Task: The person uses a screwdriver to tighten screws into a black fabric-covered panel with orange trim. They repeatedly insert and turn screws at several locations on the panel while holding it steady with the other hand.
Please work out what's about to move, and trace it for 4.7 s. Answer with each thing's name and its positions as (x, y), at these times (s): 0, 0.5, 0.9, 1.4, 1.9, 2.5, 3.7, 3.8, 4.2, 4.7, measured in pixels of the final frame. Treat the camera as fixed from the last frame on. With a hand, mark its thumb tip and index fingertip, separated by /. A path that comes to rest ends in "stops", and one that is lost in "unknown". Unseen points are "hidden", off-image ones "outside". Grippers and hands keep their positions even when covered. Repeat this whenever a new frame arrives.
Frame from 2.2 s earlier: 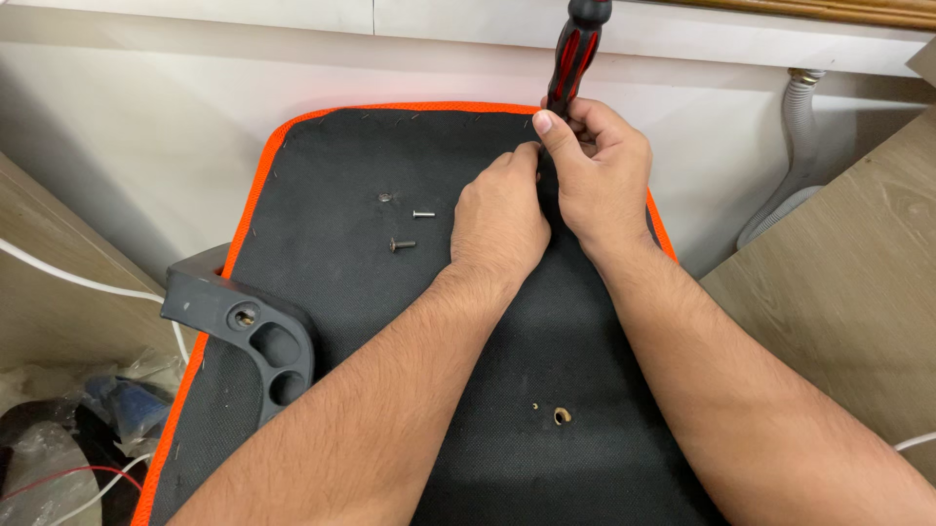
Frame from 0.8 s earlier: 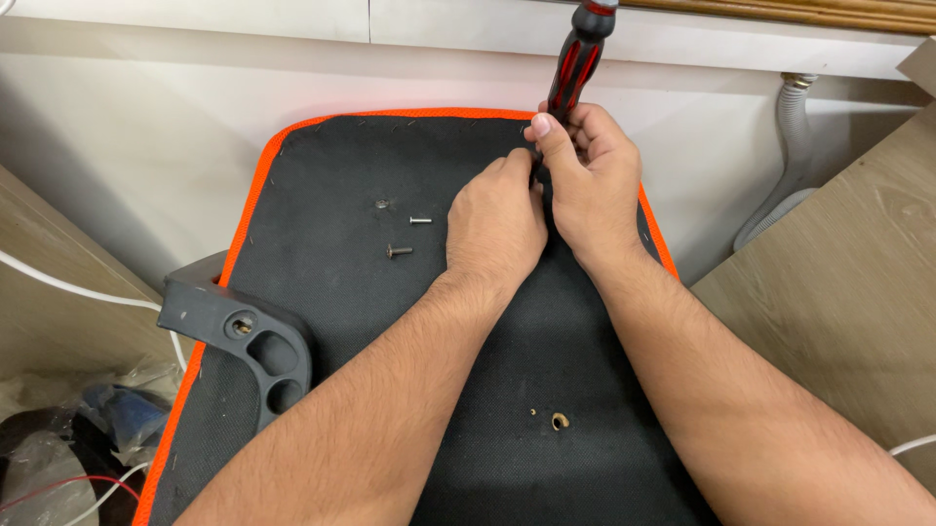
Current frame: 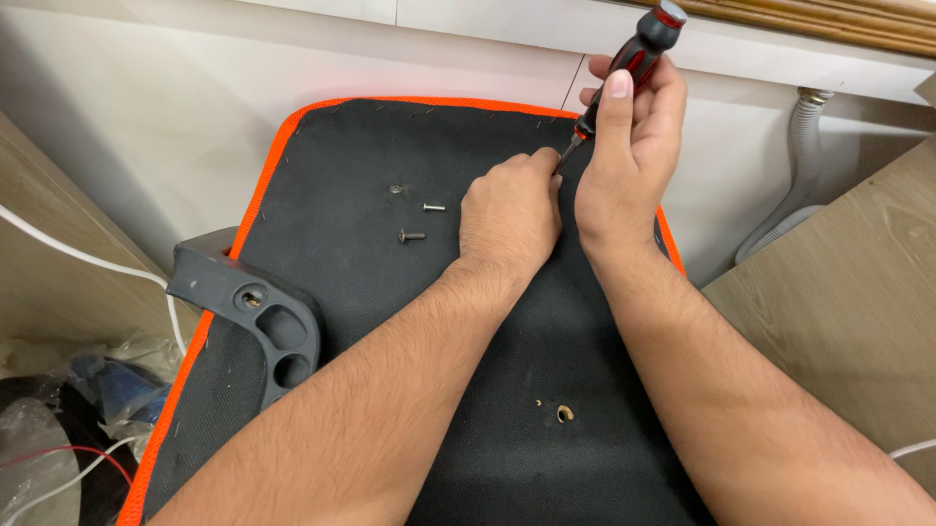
red and black screwdriver: (622, 80) (599, 64) (604, 79) (592, 76) (626, 62) (616, 92) (610, 79) (615, 80) (605, 74) (601, 74)
right hand: (620, 81)/(631, 49) outside/(600, 43) outside/(592, 40) (677, 5)/(582, 66) (608, 45)/(603, 46) (565, 86)/(560, 89) (566, 101)/(578, 107) (569, 97)/(569, 106) (568, 103)/(576, 100) (562, 100)/(559, 105)

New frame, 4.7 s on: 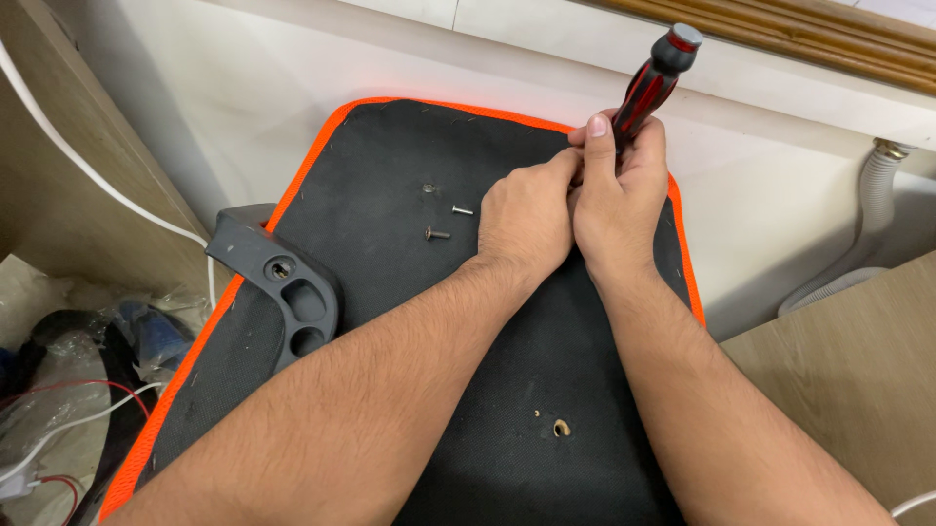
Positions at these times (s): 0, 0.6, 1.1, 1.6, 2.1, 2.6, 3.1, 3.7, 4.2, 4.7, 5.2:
red and black screwdriver: (642, 98) (644, 108) (649, 101) (639, 91) (645, 96) (623, 92) (643, 101) (640, 99) (625, 93) (637, 90) (649, 112)

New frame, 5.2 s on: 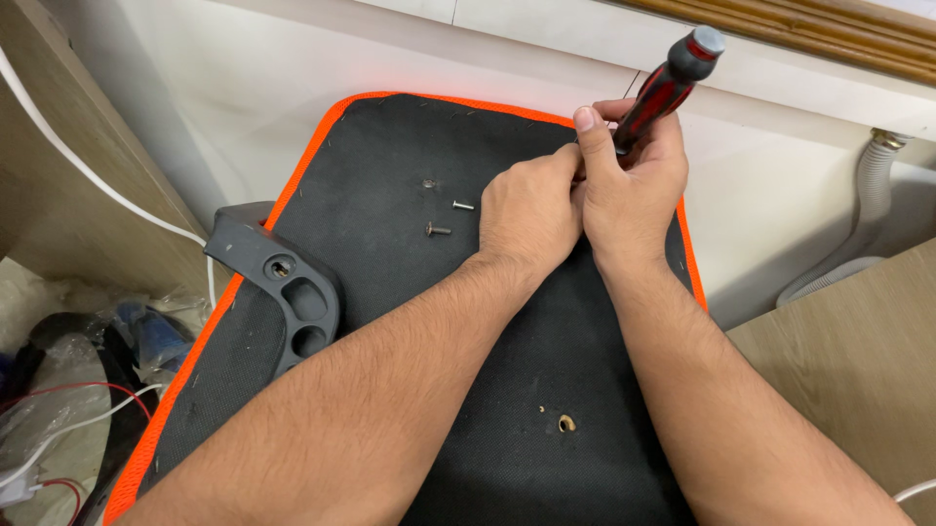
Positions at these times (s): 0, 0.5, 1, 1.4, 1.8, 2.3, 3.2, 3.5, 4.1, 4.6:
red and black screwdriver: (652, 104) (640, 90) (611, 74) (644, 78) (651, 76) (650, 77) (634, 71) (636, 69) (651, 80) (633, 74)
right hand: (583, 113)/(603, 114) (589, 110)/(614, 113) (600, 108)/(603, 102) (605, 111)/(604, 107) (613, 110)/(605, 107) (609, 115)/(613, 106) stops

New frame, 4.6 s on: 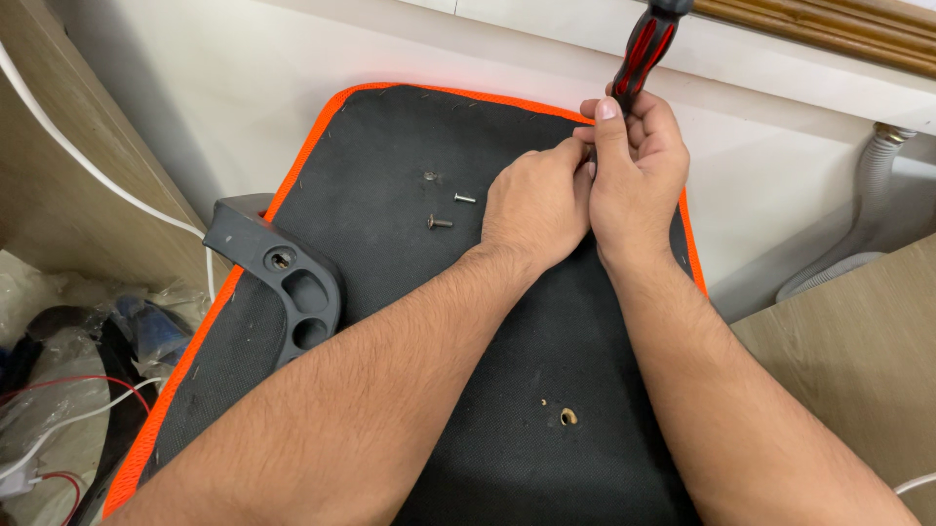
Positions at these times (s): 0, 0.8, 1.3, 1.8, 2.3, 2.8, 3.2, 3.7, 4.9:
red and black screwdriver: (638, 64) (608, 64) (646, 76) (652, 75) (654, 79) (655, 80) (640, 67) (643, 73) (655, 85)
left hand: (592, 165)/(581, 169) (590, 161)/(576, 163) (591, 172)/(575, 167) (594, 170)/(582, 163) (592, 169)/(582, 166) (592, 167)/(585, 164) (595, 165)/(575, 167) (593, 178)/(587, 172) (587, 186)/(582, 183)
right hand: (609, 102)/(605, 93) (596, 111)/(614, 95) (602, 107)/(612, 98) (606, 103)/(608, 94) (598, 111)/(598, 101) (606, 110)/(604, 95) (608, 104)/(600, 95) (612, 105)/(600, 101) (616, 116)/(628, 103)

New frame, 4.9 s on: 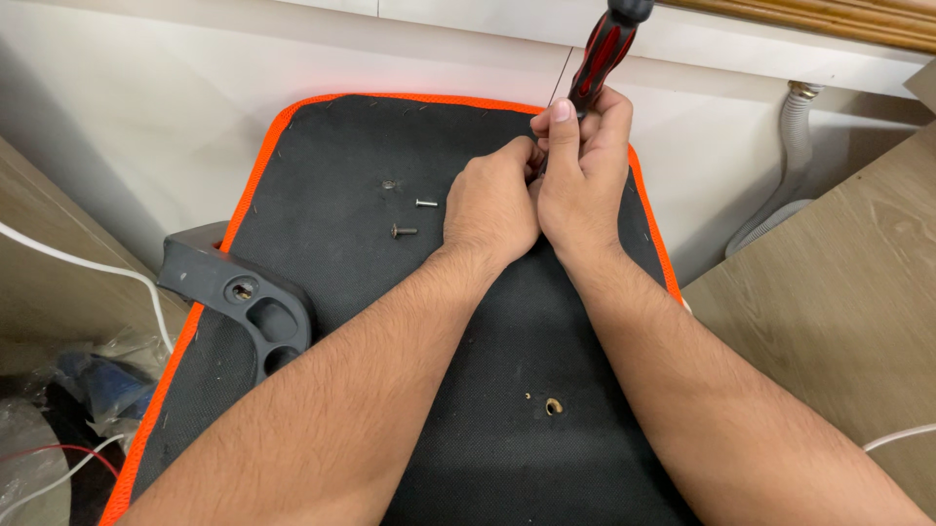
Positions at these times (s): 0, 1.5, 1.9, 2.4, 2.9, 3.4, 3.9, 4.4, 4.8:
red and black screwdriver: (595, 70) (599, 69) (568, 73) (601, 78) (590, 72) (592, 73) (583, 74) (591, 73) (593, 70)

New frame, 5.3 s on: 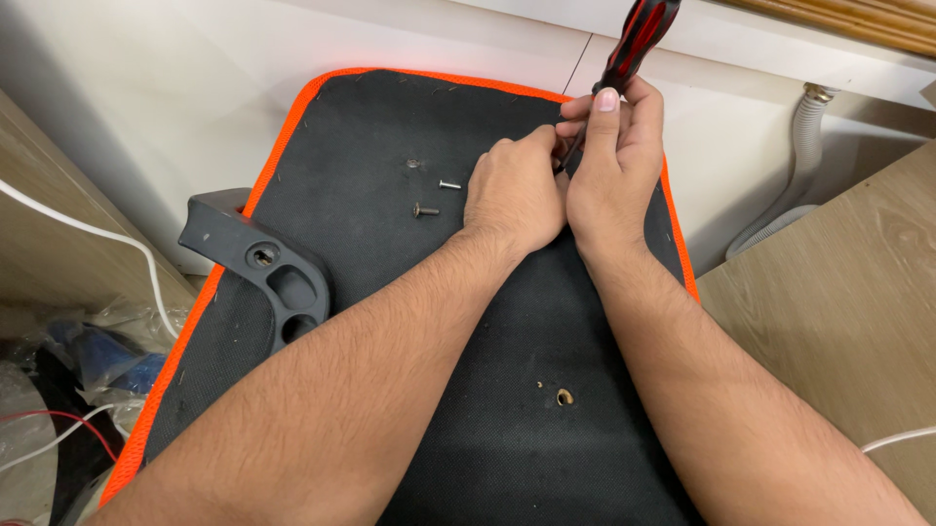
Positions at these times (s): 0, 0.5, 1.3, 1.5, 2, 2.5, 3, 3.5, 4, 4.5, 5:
red and black screwdriver: (624, 58) (622, 57) (612, 57) (611, 59) (613, 60) (605, 56) (634, 51) (641, 54) (642, 63) (616, 57) (602, 58)
right hand: (606, 95)/(603, 75) (594, 94)/(598, 80) (590, 92)/(586, 81) (588, 92)/(583, 83) (590, 93)/(588, 83) (594, 95)/(593, 74) (602, 91)/(594, 76) (603, 93)/(596, 75) (600, 95)/(601, 68) (596, 96)/(590, 75) (595, 96)/(590, 72)

